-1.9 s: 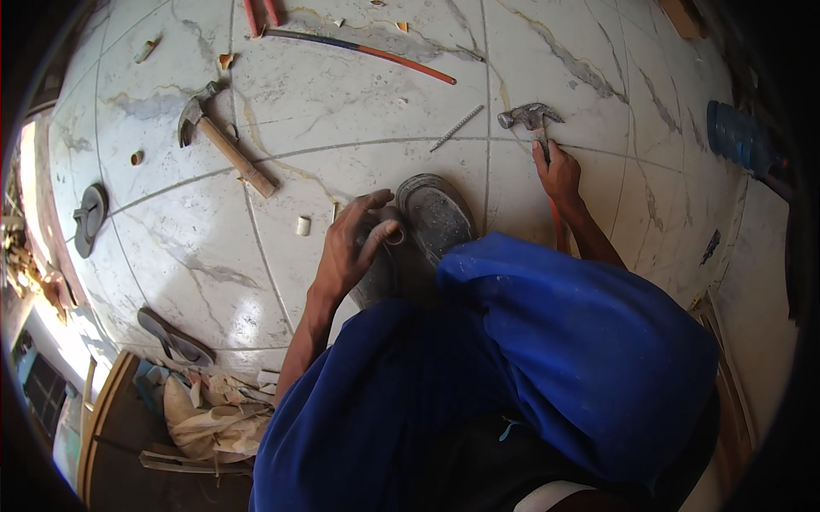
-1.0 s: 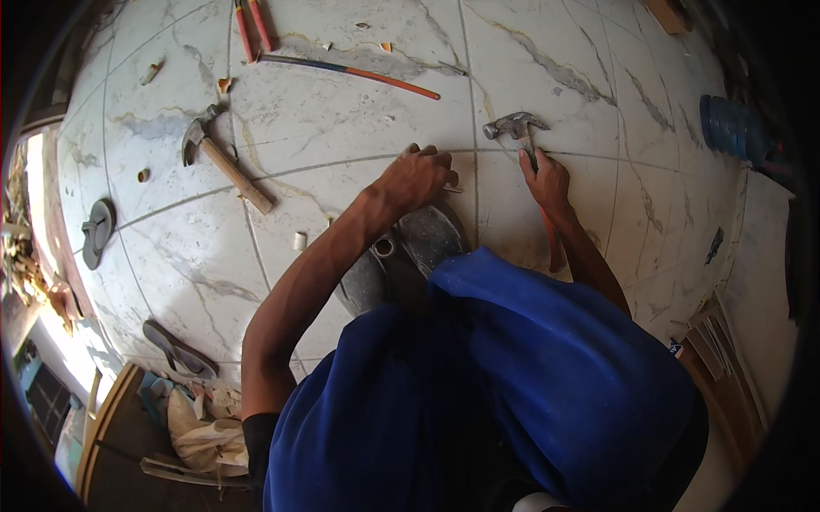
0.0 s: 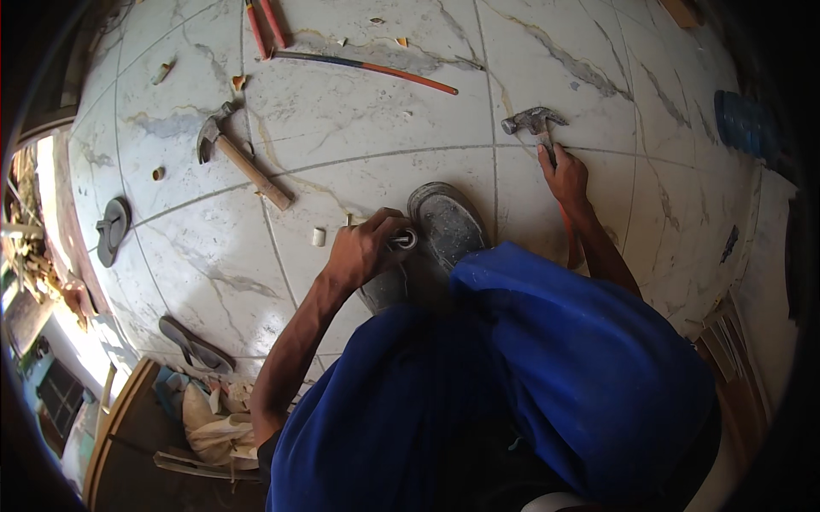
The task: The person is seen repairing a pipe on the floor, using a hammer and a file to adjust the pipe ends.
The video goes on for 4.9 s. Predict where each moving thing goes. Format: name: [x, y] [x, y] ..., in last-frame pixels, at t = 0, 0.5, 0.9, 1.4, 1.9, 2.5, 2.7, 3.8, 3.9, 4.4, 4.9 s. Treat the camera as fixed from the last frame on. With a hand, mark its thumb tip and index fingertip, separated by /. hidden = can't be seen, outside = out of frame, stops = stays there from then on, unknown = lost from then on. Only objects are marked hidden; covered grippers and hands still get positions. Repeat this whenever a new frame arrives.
claw hammer with orange handle: [548, 143] [548, 148] [550, 147] [554, 147] [559, 146] [558, 148] [569, 158] [522, 285] [544, 307] [508, 287] [526, 305]
long steel nail: [398, 239] [381, 243] [404, 297] [449, 303] [448, 300] [443, 298] [434, 292] [433, 269] [434, 270] [424, 265] [414, 260]
left hand: [411, 251]/[400, 220] [399, 242]/[389, 232] [425, 289]/[402, 295] [475, 283]/[447, 297] [471, 276]/[442, 292] [461, 271]/[431, 287] [454, 261]/[427, 279] [446, 239]/[427, 264] [445, 239]/[428, 265] unknown
right hand: [539, 146]/[552, 152] [537, 151]/[550, 152] [538, 153]/[553, 151] [541, 153]/[556, 156] [544, 152]/[558, 156] [545, 158]/[555, 160] [547, 170]/[555, 162] [533, 255]/[515, 247] [534, 266]/[516, 258] [522, 254]/[502, 248] [529, 267]/[513, 265]

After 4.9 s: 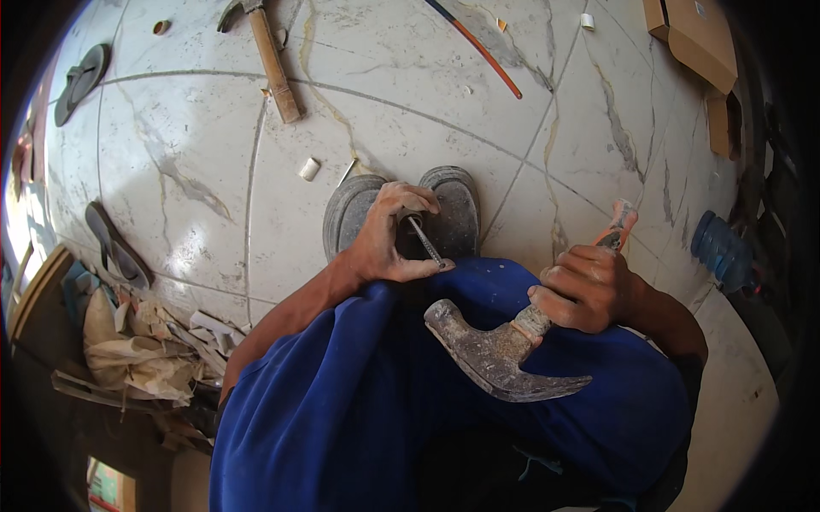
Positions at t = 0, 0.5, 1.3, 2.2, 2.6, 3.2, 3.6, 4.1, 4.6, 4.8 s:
claw hammer with orange handle: [527, 329] [531, 326] [509, 306] [507, 303] [567, 252] [553, 172] [551, 170] [552, 180] stops
long steel nail: [425, 241] [423, 257] [422, 258] [425, 254] [425, 252] [410, 194] [397, 217] [429, 247] [416, 250] [415, 246]
short gray pipe fitting: [411, 225] [411, 225] [411, 225] [411, 225] [410, 222] [408, 218] [404, 244] [408, 253] [402, 250] [401, 242]
left hand: [448, 258]/[426, 222] [450, 226]/[424, 236] [444, 224]/[421, 236] [444, 222]/[422, 235] [454, 237]/[426, 226] [430, 238]/[416, 199] [420, 291]/[422, 229] [434, 276]/[425, 236] [412, 251]/[408, 237] [412, 244]/[408, 230]
right hand: [536, 293]/[534, 289] [536, 284]/[534, 277] [531, 270]/[529, 270] [528, 274]/[525, 264] [539, 243]/[552, 222] [545, 163]/[543, 176] [542, 164]/[554, 174] [454, 251]/[468, 218] [446, 264]/[452, 257] [443, 263]/[450, 256]

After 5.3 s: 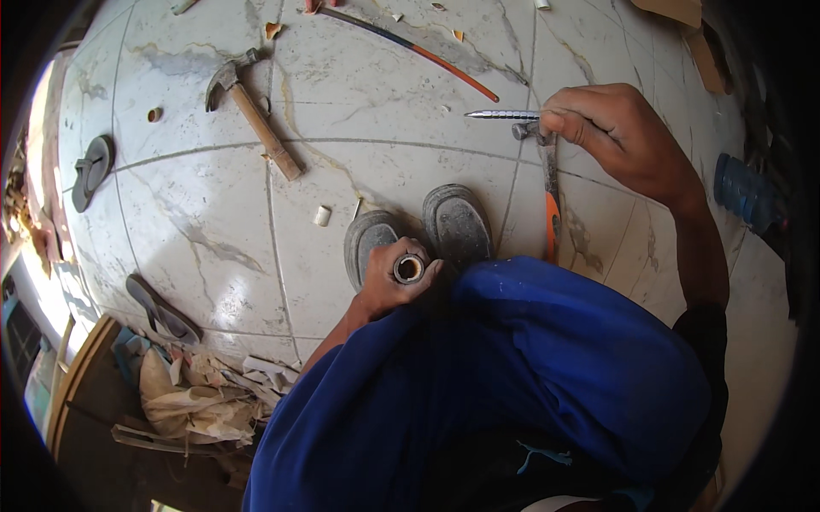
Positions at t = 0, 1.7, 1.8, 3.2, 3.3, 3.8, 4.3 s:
long steel nail: [507, 115] [438, 259] stops
short gray pipe fitting: [409, 269] [427, 245] [427, 245] [430, 243] [430, 243] [426, 244] [414, 224]
left hand: [437, 266]/[424, 258] [427, 248]/[427, 218] [427, 248]/[427, 218] [426, 247]/[427, 216] [427, 247]/[427, 216] [445, 265]/[432, 210] [464, 256]/[454, 216]
right hand: [546, 136]/[549, 132] [450, 278]/[443, 260] [450, 278]/[443, 260] [452, 275]/[442, 261] [451, 274]/[441, 261] [448, 268]/[439, 257] [447, 268]/[438, 255]

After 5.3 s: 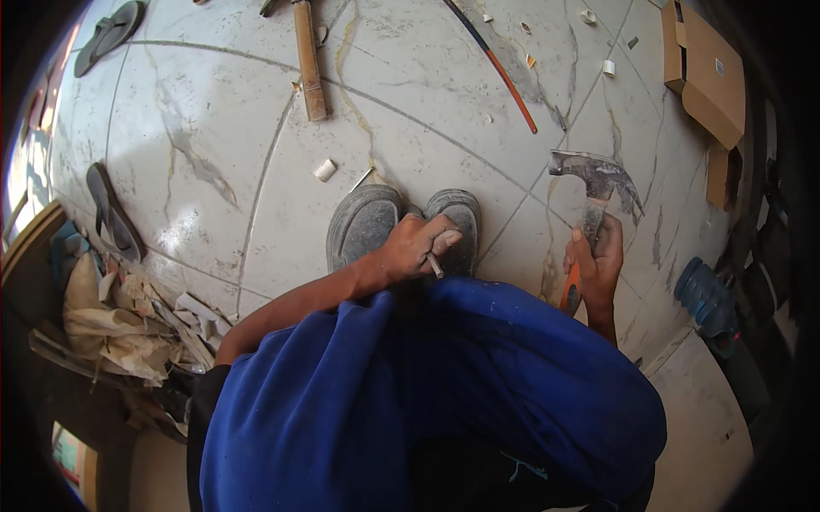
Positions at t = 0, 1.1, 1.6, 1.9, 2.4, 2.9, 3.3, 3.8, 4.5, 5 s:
claw hammer with orange handle: [593, 215] [546, 352] [524, 321] [529, 334] [507, 305] [527, 345] [502, 306] [519, 338] [500, 294] [561, 208]
long steel nail: [434, 264] [440, 264] [438, 267] [435, 270] [421, 261] [424, 268] [423, 262] [425, 266] [418, 252] [414, 242]
short gray pipe fitting: [414, 212] [414, 212] [414, 212] hidden hidden hidden hidden hidden hidden [418, 234]
left hand: [457, 233]/[452, 230] [457, 234]/[450, 233] [457, 238]/[449, 237] [466, 249]/[446, 247] [455, 233]/[429, 242] [454, 236]/[428, 245] [454, 236]/[430, 244] [452, 234]/[427, 241] [453, 234]/[427, 241] [427, 248]/[430, 209]
right hand: [575, 232]/[581, 221] [546, 316]/[547, 305] [541, 300]/[539, 289] [541, 312]/[539, 301] [532, 300]/[528, 280] [534, 310]/[530, 296] [532, 303]/[524, 289] [531, 304]/[527, 290] [524, 287]/[523, 269] [550, 212]/[562, 202]

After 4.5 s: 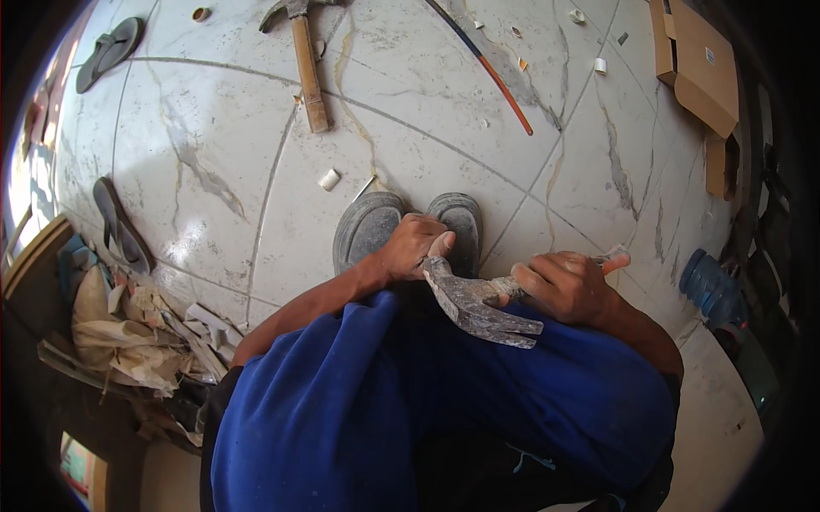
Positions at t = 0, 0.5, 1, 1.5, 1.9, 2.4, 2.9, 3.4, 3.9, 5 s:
claw hammer with orange handle: [501, 292] [559, 205] [540, 200] [546, 209] stops
long steel nail: [421, 256] [416, 247] [400, 230] [415, 232] [429, 235] [449, 238] [443, 259] [497, 234] [452, 256] hidden
short gray pipe fitting: hidden [419, 238] [413, 233] [413, 237] [423, 243] [425, 236] [425, 235] [417, 242] [418, 250] [433, 267]
left hand: [453, 236]/[428, 245] [429, 252]/[429, 213] [422, 239]/[429, 212] [418, 237]/[423, 218] [417, 234]/[429, 219] [428, 240]/[428, 214] [425, 236]/[427, 218] [421, 249]/[422, 221] [420, 253]/[421, 227] [444, 286]/[445, 254]
right hand: [524, 284]/[521, 266] [547, 210]/[559, 199] [532, 202]/[547, 193] [430, 252]/[433, 219] [420, 275]/[440, 262] [434, 234]/[440, 232] [450, 354]/[461, 316] [497, 240]/[499, 231] [451, 273]/[460, 258] [435, 281]/[447, 269]

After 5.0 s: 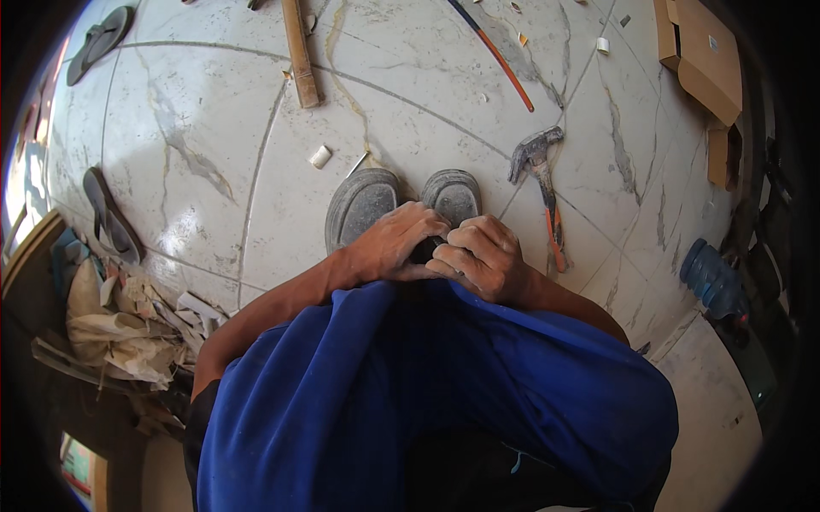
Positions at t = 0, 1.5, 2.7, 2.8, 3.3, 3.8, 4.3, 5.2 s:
claw hammer with orange handle: [546, 189] [572, 324] [526, 295] [544, 316] [526, 293] [524, 291] [577, 279] [554, 182]
long steel nail: hidden [444, 253] [438, 252] [440, 253] [438, 248] [436, 250] [432, 246] [405, 210]
left hand: [441, 268]/[442, 233] [461, 236]/[433, 243] [460, 236]/[436, 244] [460, 235]/[436, 243] [461, 234]/[436, 242] [460, 236]/[436, 244] [454, 255]/[440, 235] [405, 218]/[396, 209]
right hand: [432, 262]/[444, 248] [545, 317]/[560, 282] [531, 306]/[544, 273] [536, 302]/[546, 277] [534, 289]/[540, 271] [524, 297]/[539, 268] [546, 286]/[558, 256] [544, 184]/[556, 178]

